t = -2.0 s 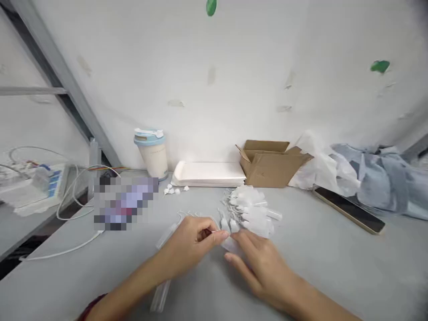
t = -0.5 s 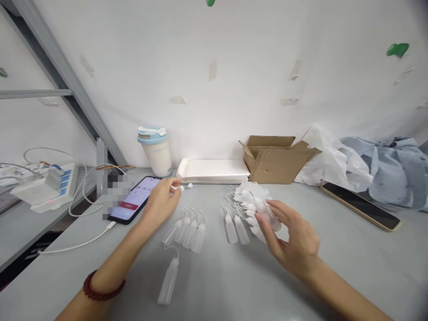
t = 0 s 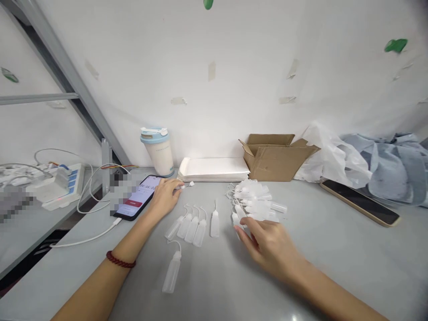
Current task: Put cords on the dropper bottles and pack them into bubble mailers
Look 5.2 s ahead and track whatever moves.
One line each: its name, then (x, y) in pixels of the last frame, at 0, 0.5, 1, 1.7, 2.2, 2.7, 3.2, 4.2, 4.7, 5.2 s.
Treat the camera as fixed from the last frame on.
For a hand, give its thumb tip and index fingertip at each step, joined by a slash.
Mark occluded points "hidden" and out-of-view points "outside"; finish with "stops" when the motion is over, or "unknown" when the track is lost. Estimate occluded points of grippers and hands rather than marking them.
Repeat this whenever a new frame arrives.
translucent dropper bottle with cord: (264, 224) (262, 237) (262, 237) hidden hidden hidden hidden hidden hidden hidden
translucent dropper bottle with cord: (172, 273) (172, 273) (175, 275) (241, 218) (233, 225) (234, 223) (234, 227) (233, 224) (233, 220) (233, 228)
small white bottle cap: hidden (184, 190) (185, 190) (221, 211) (223, 214) (223, 215) (224, 221) (222, 220) (221, 216) (222, 224)
left hand: (180, 190)/(186, 185) (184, 190)/(188, 188) (185, 192)/(187, 194) (223, 211)/(220, 214) (225, 213)/(224, 217) (225, 215)/(224, 218) (226, 217)/(225, 218) (225, 218)/(225, 228) (225, 218)/(227, 219) (226, 219)/(220, 240)
right hand: (240, 228)/(242, 230) outside/(177, 280) (171, 311)/(180, 300) (247, 225)/(237, 223) (247, 240)/(233, 240) (249, 239)/(233, 238) (251, 240)/(234, 240) (244, 229)/(233, 215) (242, 231)/(233, 216) (243, 236)/(232, 223)

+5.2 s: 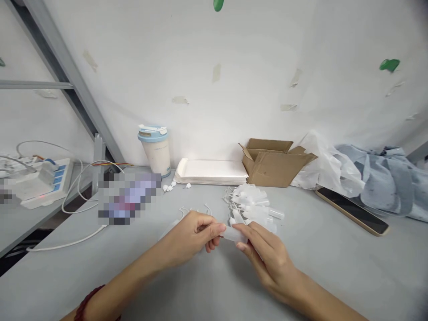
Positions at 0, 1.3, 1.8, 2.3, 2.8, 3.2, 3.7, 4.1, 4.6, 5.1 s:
translucent dropper bottle with cord: (232, 235) (235, 233) (240, 220) (261, 243) (261, 243) (261, 243) (261, 243) (261, 243) (261, 243) hidden
translucent dropper bottle with cord: hidden hidden (196, 238) (196, 238) (196, 238) (199, 235) (212, 228) (210, 227) (211, 225) (219, 225)
translucent dropper bottle with cord: (210, 231) (210, 231) (210, 231) (205, 224) (214, 221) (212, 224) (218, 217) stops
small white bottle cap: (221, 230) (223, 230) (228, 215) hidden hidden hidden hidden hidden hidden hidden
small white bottle cap: hidden hidden hidden hidden hidden hidden (200, 206) (198, 213) (201, 215) (210, 218)
left hand: (226, 225)/(218, 246) (230, 234)/(223, 250) (187, 189)/(192, 186) (188, 192)/(195, 193) (193, 196)/(197, 202) (194, 198)/(201, 198) (202, 208)/(204, 207) (200, 209)/(199, 211) (206, 207)/(202, 217) (215, 213)/(207, 211)
right hand: (243, 243)/(231, 229) (241, 233)/(243, 251) (243, 224)/(238, 216) (214, 271)/(203, 246) (196, 285)/(192, 242) (190, 285)/(195, 251) (210, 254)/(209, 245) (213, 254)/(208, 241) (218, 255)/(209, 242) (233, 236)/(220, 239)

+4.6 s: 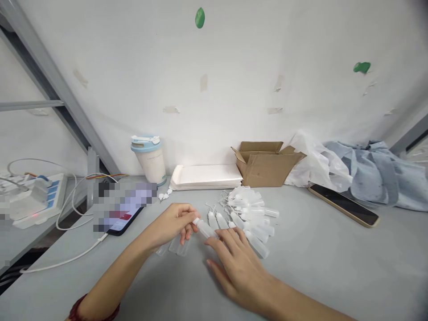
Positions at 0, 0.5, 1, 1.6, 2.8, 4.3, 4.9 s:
translucent dropper bottle with cord: (207, 231) (214, 230) (219, 230) (219, 232) (222, 229) (222, 226) (223, 231)
small white bottle cap: (197, 221) (206, 224) (208, 225) (208, 227) (212, 228) (211, 222) (212, 226)
left hand: (201, 213)/(198, 223) (210, 218)/(202, 217) (211, 227)/(201, 222) (212, 220)/(209, 215) (215, 226)/(216, 223) (213, 217)/(209, 239) (213, 224)/(211, 237)
right hand: (215, 260)/(206, 247) (229, 239)/(217, 243) (228, 238)/(223, 231) (226, 238)/(220, 233) (230, 228)/(223, 227) (229, 234)/(225, 223) (230, 223)/(239, 248)

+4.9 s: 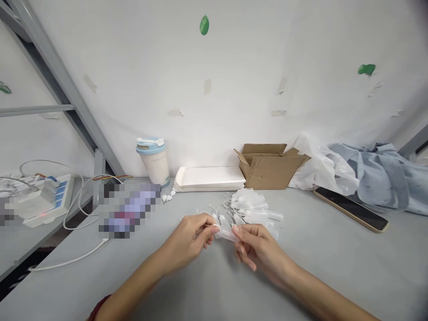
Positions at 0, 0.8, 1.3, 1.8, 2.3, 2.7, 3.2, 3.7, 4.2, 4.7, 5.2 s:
translucent dropper bottle with cord: (227, 234) (231, 235) (232, 235) (230, 231) (240, 226) (261, 247) (261, 247) hidden hidden hidden hidden
translucent dropper bottle with cord: (187, 246) (187, 246) (187, 246) (187, 246) (187, 246) (187, 246) (189, 242) (228, 227) (227, 228) (230, 231) (229, 233)
small white bottle cap: hidden hidden hidden hidden (175, 193) (180, 193) (179, 190) (199, 202) (219, 226) (222, 230) (222, 231)
left hand: (217, 226)/(214, 239) (225, 232)/(222, 243) (222, 231)/(220, 238) (207, 211)/(204, 227) (178, 197)/(175, 194) (179, 194)/(178, 195) (180, 191)/(181, 190) (203, 202)/(201, 203) (222, 229)/(224, 231) (224, 236)/(228, 224) (224, 235)/(230, 236)
right hand: (234, 225)/(243, 251) (237, 239)/(228, 235) (233, 240)/(226, 235) (234, 224)/(231, 243) (237, 229)/(236, 217) (231, 208)/(238, 200) (193, 243)/(202, 257) (228, 226)/(235, 231) (233, 237)/(230, 224) (234, 237)/(227, 230) (233, 232)/(236, 252)

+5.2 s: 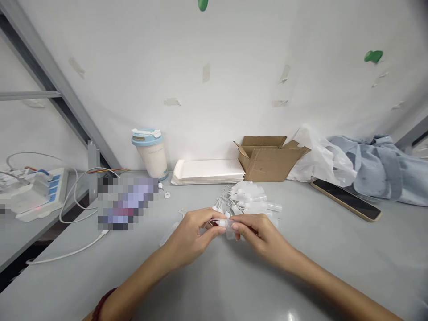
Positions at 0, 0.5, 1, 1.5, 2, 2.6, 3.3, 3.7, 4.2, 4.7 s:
translucent dropper bottle with cord: (230, 225) (230, 226) (233, 222) (231, 220) (231, 226) (235, 232) (238, 218) (241, 217) (261, 241) (261, 241)
small white bottle cap: (223, 223) (222, 223) (221, 221) (223, 220) (223, 225) (226, 230) (231, 211) (231, 213) hidden hidden
small white bottle cap: (167, 195) (167, 195) (167, 195) (167, 195) (167, 195) (167, 195) hidden hidden (177, 193) (180, 192)
left hand: (225, 226)/(231, 227) (226, 225)/(227, 229) (225, 219)/(226, 230) (226, 225)/(230, 225) (228, 221)/(220, 245) (229, 232)/(218, 253) (169, 196)/(174, 194) (166, 203)/(176, 198) (176, 194)/(180, 193) (180, 193)/(183, 189)
right hand: (233, 223)/(236, 242) (233, 219)/(241, 242) (237, 227)/(229, 220) (236, 216)/(234, 232) (238, 228)/(230, 226) (234, 219)/(243, 241) (239, 217)/(232, 212) (237, 215)/(237, 207) (188, 249)/(182, 238) (182, 243)/(186, 253)

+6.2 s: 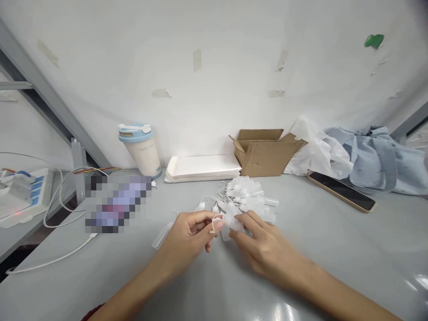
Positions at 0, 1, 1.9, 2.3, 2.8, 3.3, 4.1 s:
translucent dropper bottle with cord: (231, 221) (230, 231) (232, 227) (233, 230) (232, 229) (229, 231) (235, 218)
small white bottle cap: (217, 222) (215, 226) (221, 224) (221, 227) (221, 222) (221, 229) (226, 215)
left hand: (222, 220)/(226, 228) (223, 229)/(229, 229) (225, 232)/(221, 217) (227, 230)/(225, 237) (223, 219)/(220, 238) (225, 224)/(217, 248) (183, 194)/(187, 196)
right hand: (245, 236)/(234, 238) (243, 244)/(226, 243) (244, 243)/(229, 247) (238, 243)/(226, 249) (245, 237)/(232, 239) (241, 238)/(229, 227) (242, 227)/(233, 216)

